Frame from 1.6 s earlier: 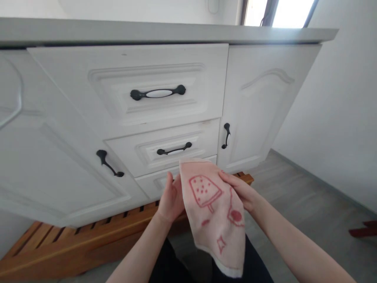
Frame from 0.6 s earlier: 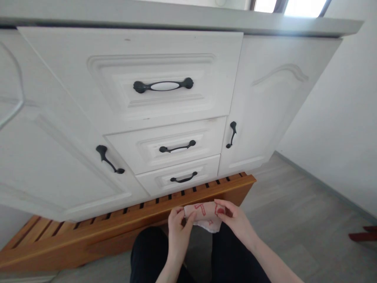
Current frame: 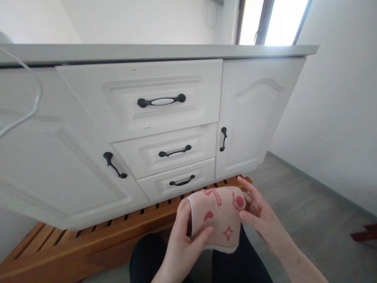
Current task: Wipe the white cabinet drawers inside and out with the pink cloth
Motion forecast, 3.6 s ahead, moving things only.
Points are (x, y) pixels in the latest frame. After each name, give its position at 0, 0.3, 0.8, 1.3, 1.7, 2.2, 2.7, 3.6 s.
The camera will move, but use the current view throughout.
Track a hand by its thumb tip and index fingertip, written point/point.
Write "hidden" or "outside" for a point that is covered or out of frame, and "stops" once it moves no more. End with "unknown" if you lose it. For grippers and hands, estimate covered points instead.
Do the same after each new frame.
pink patterned cloth: (216, 217) (221, 234) (222, 238) (202, 223) (205, 211) (198, 222) (198, 223) (195, 208)
left hand: (208, 223)/(199, 198) (206, 231)/(201, 203) (210, 246)/(199, 209) (193, 224)/(182, 203) (202, 221)/(193, 202) (194, 210)/(193, 203) (186, 210)/(192, 206) (192, 205)/(190, 201)
right hand: (237, 210)/(234, 183) (238, 230)/(218, 220) (241, 227)/(233, 209) (219, 225)/(208, 217) (208, 215)/(201, 206) (210, 197)/(195, 195) (190, 215)/(190, 211) (192, 215)/(189, 207)

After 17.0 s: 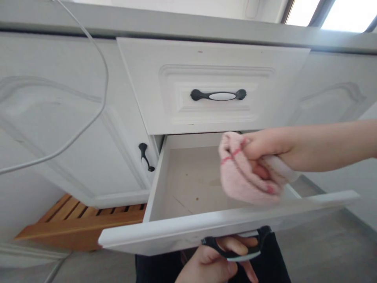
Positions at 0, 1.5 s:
pink patterned cloth: (246, 171) (308, 210)
white drawer with black handle: (233, 226) (210, 166)
left hand: (235, 273)/(242, 256) (208, 172)/(215, 166)
right hand: (253, 139)/(259, 156) (312, 199)/(295, 192)

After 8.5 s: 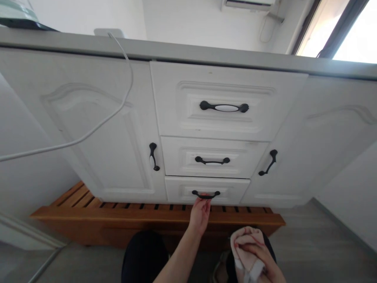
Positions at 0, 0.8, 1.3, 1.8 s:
pink patterned cloth: (246, 252) (199, 204) (181, 222) (161, 241)
white drawer with black handle: (206, 193) (209, 232) (212, 272) (208, 268)
right hand: (248, 258)/(240, 249) (201, 206)/(191, 203) (177, 178)/(174, 174) (167, 245)/(155, 240)

